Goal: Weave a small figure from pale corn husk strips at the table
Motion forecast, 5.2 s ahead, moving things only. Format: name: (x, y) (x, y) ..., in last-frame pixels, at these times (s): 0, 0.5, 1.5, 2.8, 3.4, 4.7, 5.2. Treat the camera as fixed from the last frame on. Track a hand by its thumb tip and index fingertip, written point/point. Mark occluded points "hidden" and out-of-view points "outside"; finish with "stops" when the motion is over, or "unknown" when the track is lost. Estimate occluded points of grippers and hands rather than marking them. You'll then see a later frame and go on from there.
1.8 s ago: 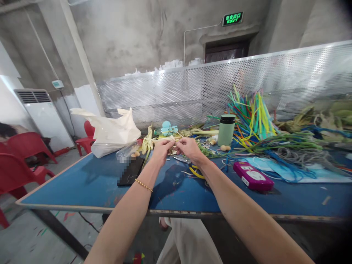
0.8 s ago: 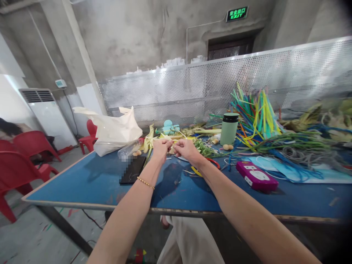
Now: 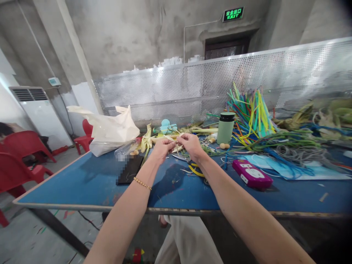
left hand: (180, 143)/(175, 146) (179, 141)/(174, 147) (177, 146)/(175, 145) (169, 143)/(172, 139) (175, 151)/(176, 147) (178, 141)/(173, 145) (177, 142)/(173, 146)

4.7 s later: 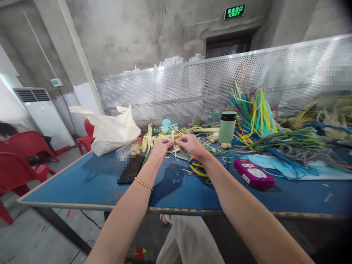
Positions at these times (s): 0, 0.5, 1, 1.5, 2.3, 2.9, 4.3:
left hand: (179, 140)/(174, 145) (178, 141)/(174, 146) (180, 143)/(179, 144) (178, 143)/(176, 145) (179, 146)/(177, 150) (181, 146)/(179, 151) (177, 141)/(174, 143)

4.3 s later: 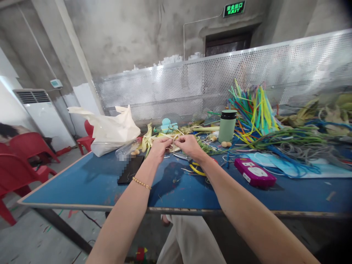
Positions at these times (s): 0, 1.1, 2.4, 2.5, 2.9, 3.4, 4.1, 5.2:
right hand: (175, 142)/(178, 148) (178, 138)/(178, 144) (177, 141)/(175, 141) stops

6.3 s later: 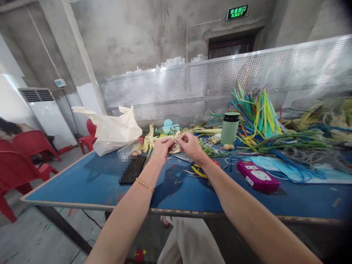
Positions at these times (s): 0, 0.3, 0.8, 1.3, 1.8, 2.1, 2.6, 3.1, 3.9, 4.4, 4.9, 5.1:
left hand: (178, 139)/(176, 141) (178, 139)/(176, 141) (179, 140)/(177, 141) (181, 142)/(177, 144) (175, 139)/(172, 141) (175, 140)/(172, 142) (179, 144)/(177, 146) (180, 146)/(178, 147) stops
right hand: (176, 139)/(180, 141) (175, 138)/(179, 141) (174, 138)/(180, 141) (175, 138)/(181, 142) (176, 144)/(179, 147) (178, 143)/(175, 142) (177, 140)/(177, 141) (178, 142)/(180, 143) (182, 141)/(181, 143) (183, 141)/(181, 142) (180, 139)/(177, 138) (179, 139)/(176, 139)

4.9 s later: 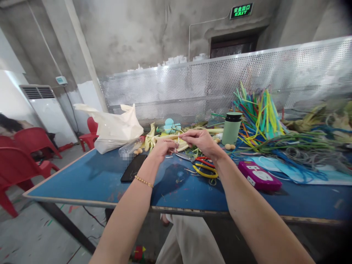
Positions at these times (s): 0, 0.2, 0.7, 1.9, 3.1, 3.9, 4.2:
right hand: (183, 138)/(179, 137) (181, 138)/(178, 138) (180, 140)/(180, 142) (180, 141)/(180, 142) (182, 146)/(181, 148) stops

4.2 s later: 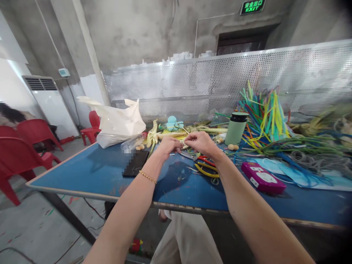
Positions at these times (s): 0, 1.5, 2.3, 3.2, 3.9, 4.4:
left hand: (184, 146)/(182, 147) (184, 148)/(184, 148) (184, 150)/(182, 150) (180, 155)/(178, 155) stops
right hand: (187, 144)/(185, 144) (185, 144)/(185, 146) (185, 147)/(185, 148) (180, 152)/(181, 153) (181, 145)/(181, 147) (180, 149)/(179, 151)

